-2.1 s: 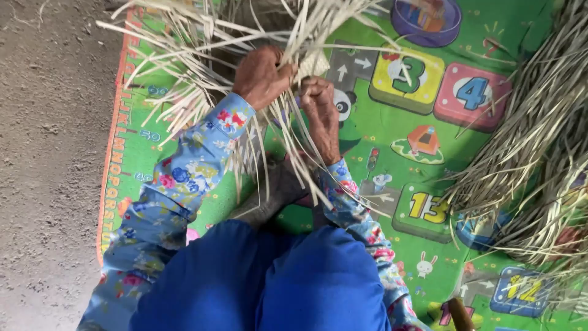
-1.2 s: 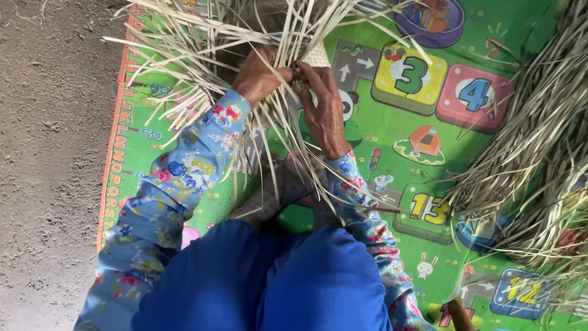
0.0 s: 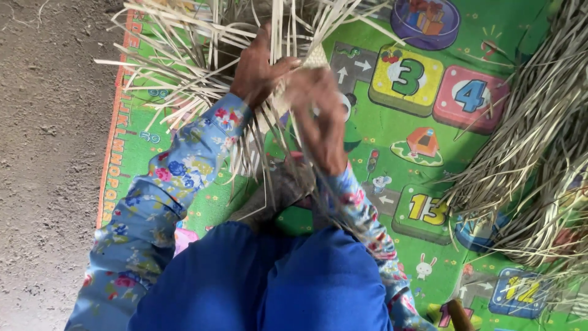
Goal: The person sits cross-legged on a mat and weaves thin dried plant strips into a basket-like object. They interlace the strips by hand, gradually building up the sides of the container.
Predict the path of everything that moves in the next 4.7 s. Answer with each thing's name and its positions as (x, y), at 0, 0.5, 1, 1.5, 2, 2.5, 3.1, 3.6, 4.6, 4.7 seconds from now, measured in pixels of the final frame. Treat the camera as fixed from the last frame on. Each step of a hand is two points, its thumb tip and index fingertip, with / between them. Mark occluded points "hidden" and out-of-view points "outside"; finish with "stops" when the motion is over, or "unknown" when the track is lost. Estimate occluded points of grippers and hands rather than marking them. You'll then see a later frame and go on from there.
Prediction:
left hand: (297, 54)/(275, 22) outside (220, 21)/(219, 31) (269, 75)/(246, 84) (265, 87)/(259, 103) (269, 83)/(267, 94) (264, 83)/(271, 76) (274, 88)/(263, 99) (276, 81)/(263, 94) (277, 78)/(260, 91)
right hand: (295, 97)/(288, 97) (291, 82)/(290, 60) (294, 83)/(280, 69) (291, 85)/(280, 70) (266, 108)/(266, 91) (277, 88)/(277, 76) (280, 86)/(277, 85) (273, 94)/(278, 84) (306, 92)/(315, 86) (285, 78)/(290, 72)

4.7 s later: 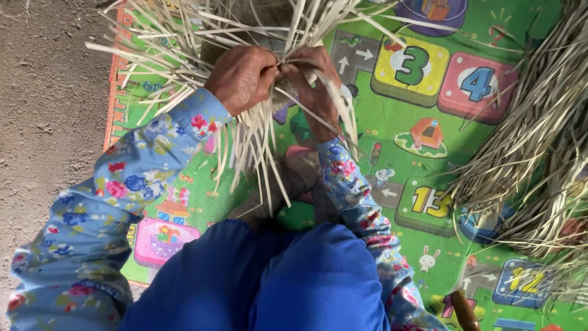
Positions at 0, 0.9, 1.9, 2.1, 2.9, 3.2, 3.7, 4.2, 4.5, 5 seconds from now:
left hand: (276, 68)/(259, 81) (274, 62)/(256, 80) (274, 62)/(264, 75) (277, 67)/(265, 82) (280, 69)/(278, 74) (282, 67)/(283, 70) (281, 59)/(275, 71) (286, 71)/(284, 70) (283, 59)/(275, 66) (289, 58)/(259, 65)
right hand: (284, 67)/(289, 60) (282, 85)/(285, 70) (286, 71)/(291, 56) (290, 72)/(292, 67) (315, 63)/(306, 52) (307, 79)/(302, 70) (295, 76)/(294, 68) (315, 66)/(311, 48) (295, 79)/(294, 71) (411, 147)/(394, 103)

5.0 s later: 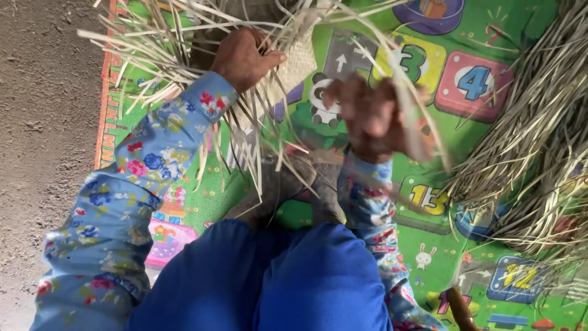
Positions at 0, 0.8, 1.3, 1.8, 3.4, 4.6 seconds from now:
left hand: (286, 54)/(255, 61) (278, 59)/(273, 54) (288, 61)/(280, 45) (287, 55)/(266, 47) (257, 72)/(249, 83) (270, 83)/(261, 96)
right hand: (410, 144)/(394, 100) (292, 70)/(290, 48) (321, 71)/(322, 73) (289, 68)/(289, 60) (288, 66)/(291, 62) (272, 73)/(275, 74)

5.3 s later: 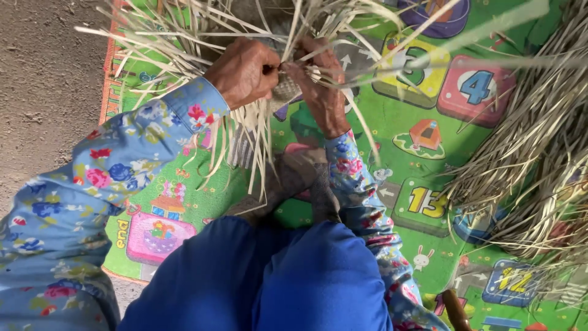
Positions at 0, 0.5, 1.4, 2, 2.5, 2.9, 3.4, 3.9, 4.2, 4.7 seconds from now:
partly woven straw basket: (257, 46) (258, 46) (256, 47) (255, 50) (255, 52) (255, 52) (255, 54) (254, 52) (251, 53) (255, 58)
left hand: (279, 71)/(263, 85) (278, 68)/(258, 77) (280, 62)/(275, 63) (285, 68)/(284, 69) (281, 69)/(279, 60) (283, 72)/(284, 72) (278, 80)/(275, 70) (285, 62)/(280, 64) (284, 65)/(280, 73) (292, 22)/(273, 19)
right hand: (290, 60)/(293, 55) (293, 66)/(297, 70) (294, 80)/(297, 67) (296, 75)/(300, 67) (295, 71)/(300, 63) (292, 84)/(298, 71) (298, 70)/(306, 65) (289, 111)/(306, 82) (296, 129)/(288, 99) (282, 98)/(276, 95)

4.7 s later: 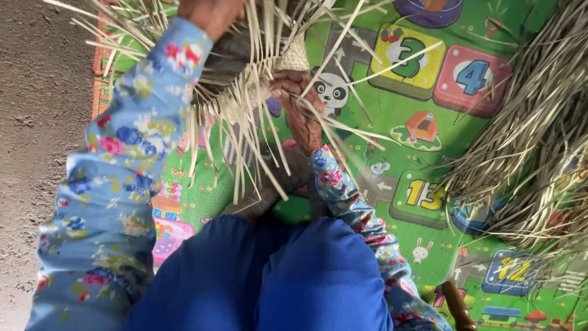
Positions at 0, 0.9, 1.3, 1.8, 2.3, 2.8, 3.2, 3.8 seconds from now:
left hand: (282, 9)/(264, 7) (273, 47)/(246, 58) (280, 49)/(252, 53) (272, 64)/(260, 55) (280, 56)/(276, 43) (267, 38)/(241, 32) (246, 64)/(245, 67) (249, 63)/(228, 83)
right hand: (275, 89)/(269, 86) (303, 94)/(285, 61) (278, 104)/(283, 66) (284, 71)/(281, 51) (281, 66)/(278, 70) (288, 68)/(284, 49) (269, 76)/(278, 54) (266, 76)/(269, 60)

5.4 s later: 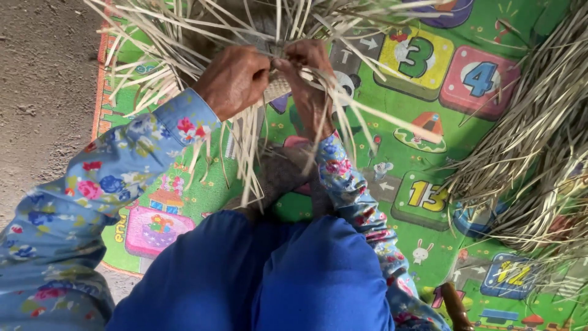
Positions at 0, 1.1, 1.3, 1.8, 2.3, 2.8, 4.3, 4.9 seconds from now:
partly woven straw basket: (250, 46) (251, 44) (252, 42) (250, 44) (250, 43) (251, 44) (244, 48) (236, 26)
left hand: (268, 73)/(260, 88) (267, 63)/(255, 76) (272, 59)/(266, 71) (276, 59)/(259, 74) (282, 70)/(268, 82) (276, 67)/(260, 76) (278, 79)/(270, 73) (280, 53)/(281, 57)
right hand: (280, 61)/(284, 56) (279, 60)/(282, 60) (284, 72)/(281, 68) (293, 65)/(300, 57) (287, 70)/(292, 66) (294, 69)/(297, 62) (332, 63)/(324, 48) (278, 91)/(295, 49)

